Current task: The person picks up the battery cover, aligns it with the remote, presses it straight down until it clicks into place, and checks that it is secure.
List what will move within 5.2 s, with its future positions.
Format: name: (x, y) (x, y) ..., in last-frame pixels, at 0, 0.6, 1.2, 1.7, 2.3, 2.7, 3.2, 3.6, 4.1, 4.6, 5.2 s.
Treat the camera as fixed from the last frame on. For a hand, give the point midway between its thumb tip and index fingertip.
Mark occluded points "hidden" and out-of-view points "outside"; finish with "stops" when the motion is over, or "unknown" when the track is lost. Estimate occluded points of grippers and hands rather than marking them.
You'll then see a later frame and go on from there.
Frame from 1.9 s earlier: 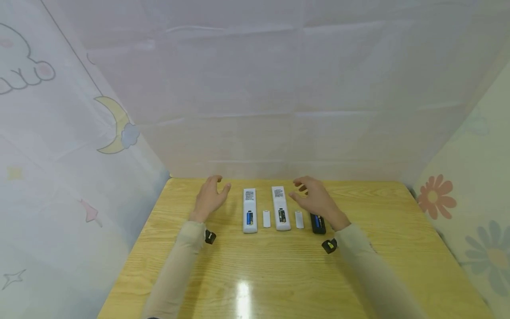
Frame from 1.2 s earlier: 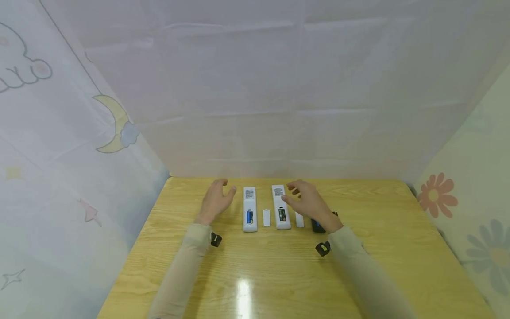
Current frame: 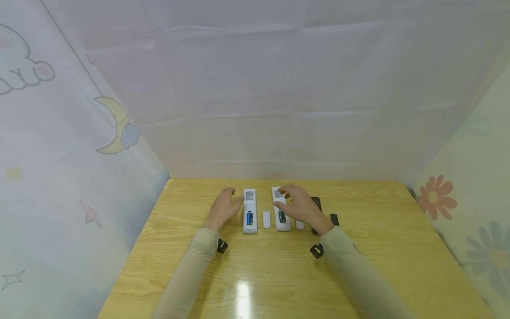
left hand: (244, 194) (249, 197) (252, 202) (253, 205) (254, 207) (254, 206) (255, 207) (255, 208) (257, 208) (256, 209) (252, 203)
right hand: (281, 198) (275, 202) (273, 208) (273, 212) (271, 215) (270, 217) stops

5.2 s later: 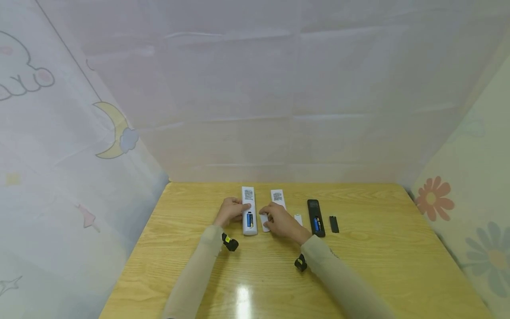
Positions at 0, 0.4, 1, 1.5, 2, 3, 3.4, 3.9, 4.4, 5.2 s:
white battery cover: (265, 222) (266, 219) (266, 215) (264, 212) (263, 211) (260, 212) (259, 213) (257, 211) stops
right hand: (267, 220) (268, 215) (269, 210) (268, 206) (267, 203) (265, 204) (263, 205) (262, 203) stops

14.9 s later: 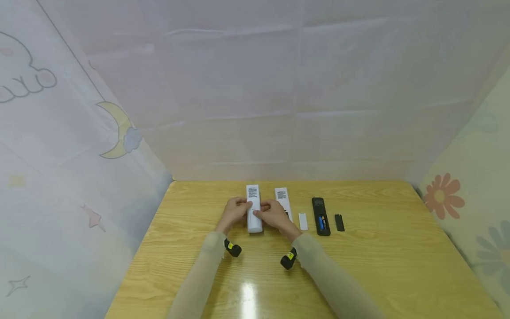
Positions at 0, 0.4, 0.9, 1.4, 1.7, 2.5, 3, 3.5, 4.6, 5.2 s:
left hand: (255, 203) (255, 205) (256, 208) (255, 211) (256, 211) (255, 210) (255, 208) (254, 206) (263, 201) (270, 203)
right hand: (262, 209) (261, 210) (261, 214) (261, 216) (261, 216) (260, 214) (261, 214) (264, 210) (279, 203) (285, 202)

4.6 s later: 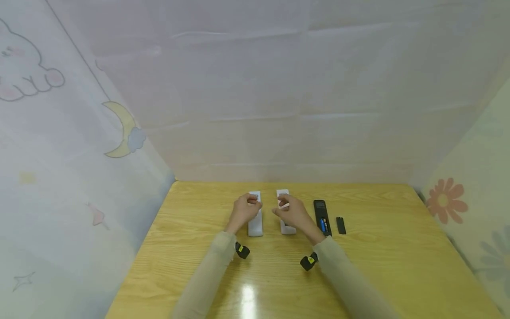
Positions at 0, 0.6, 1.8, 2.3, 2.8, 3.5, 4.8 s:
left hand: (265, 202) (272, 204) (284, 208) (288, 214) (292, 217) stops
right hand: (280, 204) (287, 204) (305, 206) (312, 210) (309, 215) stops

